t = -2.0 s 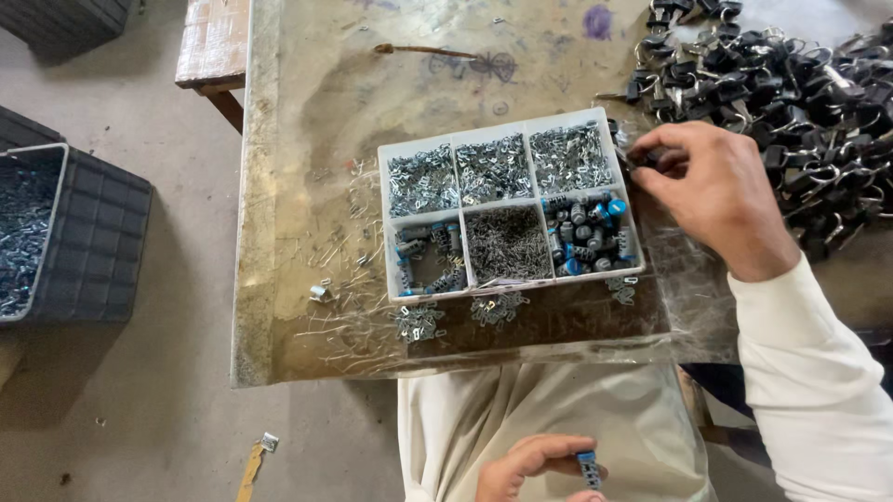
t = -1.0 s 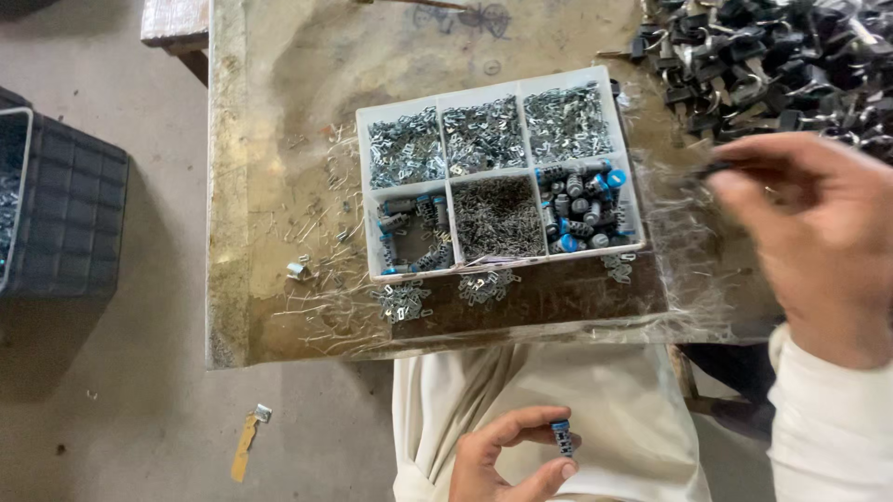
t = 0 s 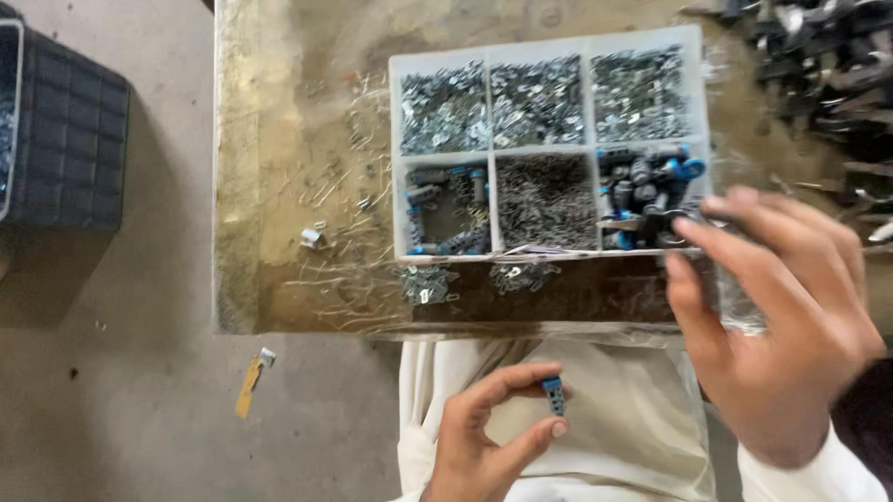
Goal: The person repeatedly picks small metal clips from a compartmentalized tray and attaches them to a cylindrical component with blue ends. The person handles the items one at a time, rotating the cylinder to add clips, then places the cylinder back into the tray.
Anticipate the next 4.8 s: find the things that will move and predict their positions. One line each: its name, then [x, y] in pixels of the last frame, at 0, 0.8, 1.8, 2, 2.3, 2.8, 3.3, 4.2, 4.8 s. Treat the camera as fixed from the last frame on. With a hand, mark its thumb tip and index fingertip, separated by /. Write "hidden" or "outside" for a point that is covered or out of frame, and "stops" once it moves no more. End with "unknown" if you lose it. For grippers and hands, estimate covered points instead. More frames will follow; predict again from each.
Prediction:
grey lock cylinder with blue end: [554, 395] [488, 349] [558, 375] [539, 361] [541, 356] [545, 359] [554, 361] [543, 359] [555, 365]
black-headed keys on a ring: [659, 226] [687, 232] stops
left hand: [565, 427]/[556, 371] [500, 376]/[482, 328] [561, 405]/[556, 345] [548, 392]/[538, 338] [547, 388]/[538, 336] [554, 389]/[543, 336] [561, 390]/[551, 335] [553, 390]/[543, 333] [564, 395]/[552, 338]
right hand: [674, 260]/[685, 235] [518, 357]/[518, 334] [576, 363]/[581, 340] [580, 326]/[578, 296] [590, 328]/[585, 299] [585, 331]/[582, 298] [581, 368]/[587, 342] [575, 335]/[578, 309] [583, 376]/[590, 357]

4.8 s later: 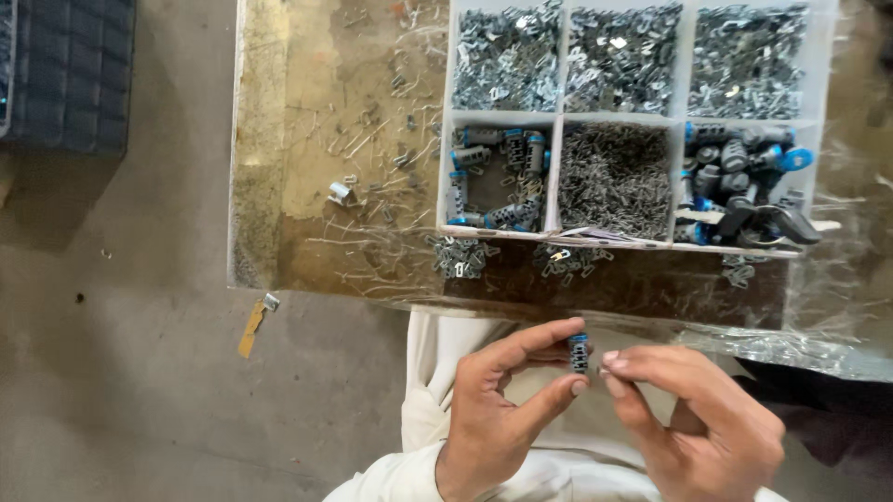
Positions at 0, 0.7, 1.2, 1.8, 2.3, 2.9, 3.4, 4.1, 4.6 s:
grey lock cylinder with blue end: [578, 353] [545, 337] [578, 344] [585, 352] [589, 357] [597, 362] [597, 364] [581, 356] [483, 328]
left hand: [585, 385]/[576, 323] [554, 368]/[544, 310] [585, 377]/[574, 315] [588, 385]/[584, 317] [594, 392]/[588, 330] [603, 396]/[591, 338] [604, 398]/[596, 336] [582, 389]/[581, 326] [497, 354]/[479, 300]
right hand: [608, 367]/[619, 349] [576, 324]/[582, 289] [599, 349]/[609, 330] [600, 367]/[611, 345] [687, 352]/[688, 327] [733, 337]/[754, 306] [620, 382]/[630, 361] [600, 374]/[606, 351] [517, 306]/[505, 265]

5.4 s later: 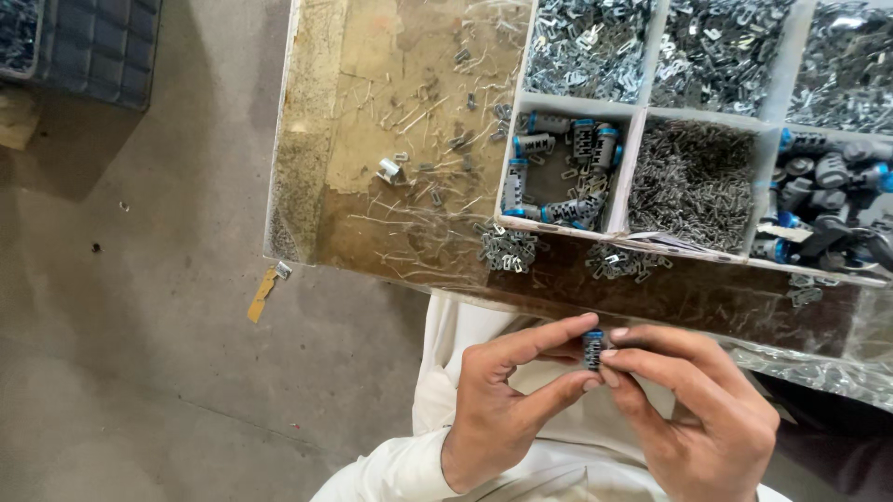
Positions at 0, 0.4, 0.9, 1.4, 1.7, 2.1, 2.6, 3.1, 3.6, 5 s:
grey lock cylinder with blue end: [593, 350] [609, 352] [600, 373] [609, 367] [618, 367] [622, 373] [586, 430] hidden hidden hidden
black-headed keys on a ring: [834, 244] [834, 244] [808, 216] [704, 372] [693, 376] [679, 386] hidden hidden hidden hidden
grey lock cylinder with blue end: hidden hidden hidden hidden hidden hidden hidden hidden [558, 148] [765, 159]
left hand: [597, 380]/[591, 311] [594, 375]/[606, 323] [599, 393]/[599, 354] [604, 386]/[607, 352] [616, 384]/[622, 352] [606, 380]/[613, 362] [572, 332]/[549, 275] [511, 149]/[508, 154] [569, 174]/[552, 172] [734, 208]/[788, 119]
right hand: [610, 366]/[620, 345] [624, 360]/[635, 327] [817, 270]/[861, 238] [693, 369]/[688, 337] [666, 375]/[671, 331] [671, 384]/[690, 359] [579, 441]/[564, 419] [698, 329]/[706, 284] [664, 326]/[667, 272] [725, 229]/[754, 185]

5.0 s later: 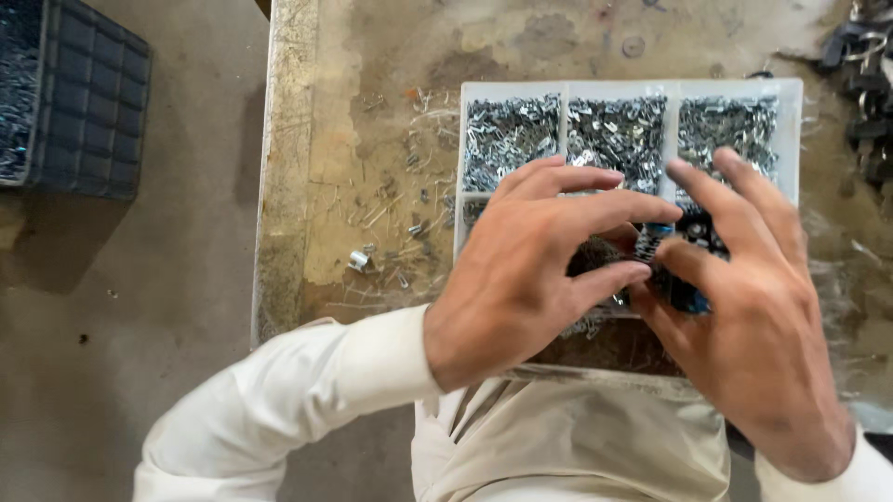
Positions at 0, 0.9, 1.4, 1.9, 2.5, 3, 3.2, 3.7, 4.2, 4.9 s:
grey lock cylinder with blue end: [652, 240] [630, 249] [634, 260] [634, 262] [630, 268] [624, 260] [629, 265] [632, 260] [629, 259] [628, 253]
left hand: [636, 279]/[663, 210] [620, 288]/[646, 225] [623, 299]/[651, 234] [619, 301]/[649, 237] [615, 294]/[662, 241] [616, 299]/[646, 234] [618, 299]/[652, 240] [626, 303]/[650, 237] [617, 298]/[647, 235] [617, 293]/[647, 229]
right hand: [644, 287]/[659, 251] [653, 298]/[662, 269] [650, 294]/[663, 268] [664, 294]/[670, 282] [651, 297]/[664, 279] [650, 307]/[663, 289] [651, 303]/[668, 286] [648, 302]/[661, 286] [651, 317]/[664, 299] [643, 301]/[652, 279]

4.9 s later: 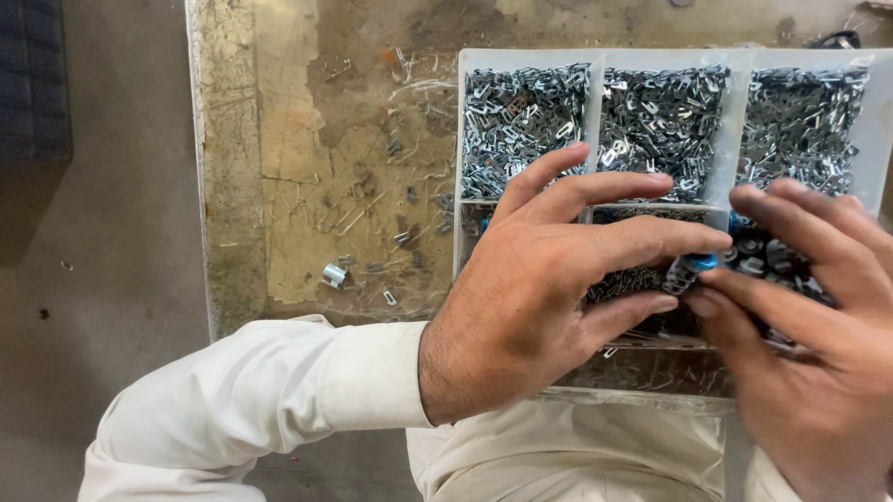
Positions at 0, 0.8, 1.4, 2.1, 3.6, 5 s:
grey lock cylinder with blue end: [688, 271] [691, 273] [692, 288] [691, 273] [691, 287] outside
left hand: [667, 318]/[720, 245] [684, 321]/[724, 243] [673, 335]/[719, 261] [683, 321]/[719, 239] [667, 338]/[715, 257] outside
right hand: [689, 306]/[703, 280] [719, 298]/[735, 279] [724, 298]/[738, 297] [689, 314]/[714, 277] [702, 307]/[722, 304] outside

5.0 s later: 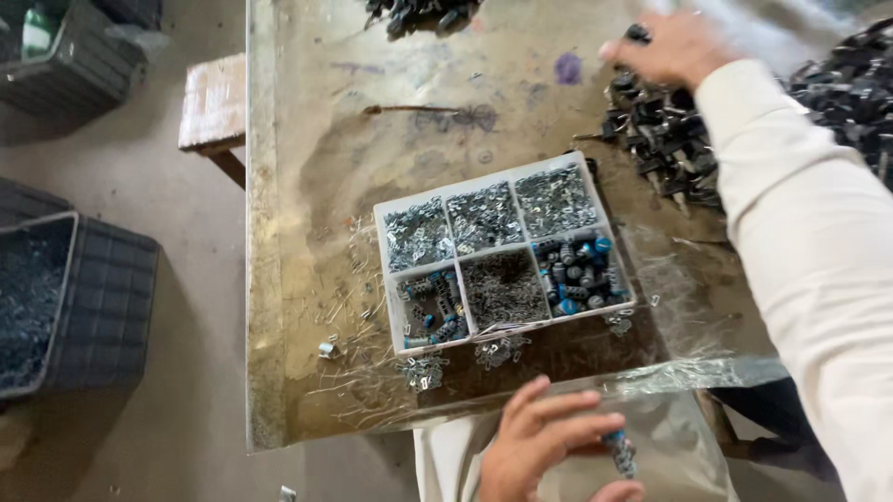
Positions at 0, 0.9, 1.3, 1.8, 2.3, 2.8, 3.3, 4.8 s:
grey lock cylinder with blue end: [619, 450] [576, 457] [574, 449] [569, 440] [463, 400] [433, 399] [513, 397] [551, 409]
black-headed keys on a ring: hidden [698, 168] [650, 234] [608, 270] [600, 268] stops
left hand: [630, 486]/[609, 425] [589, 486]/[568, 433] [582, 481]/[567, 426] [577, 470]/[566, 418] [475, 421]/[457, 379] [448, 420]/[429, 380] [523, 424]/[507, 376] [559, 439]/[547, 389]
right hand: [589, 52]/[632, 9] [712, 158]/[714, 149] [641, 228]/[645, 206] [605, 277]/[617, 254] [484, 391]/[469, 362] [462, 383]/[455, 356] [535, 405]/[536, 386] [620, 350]/[621, 327]

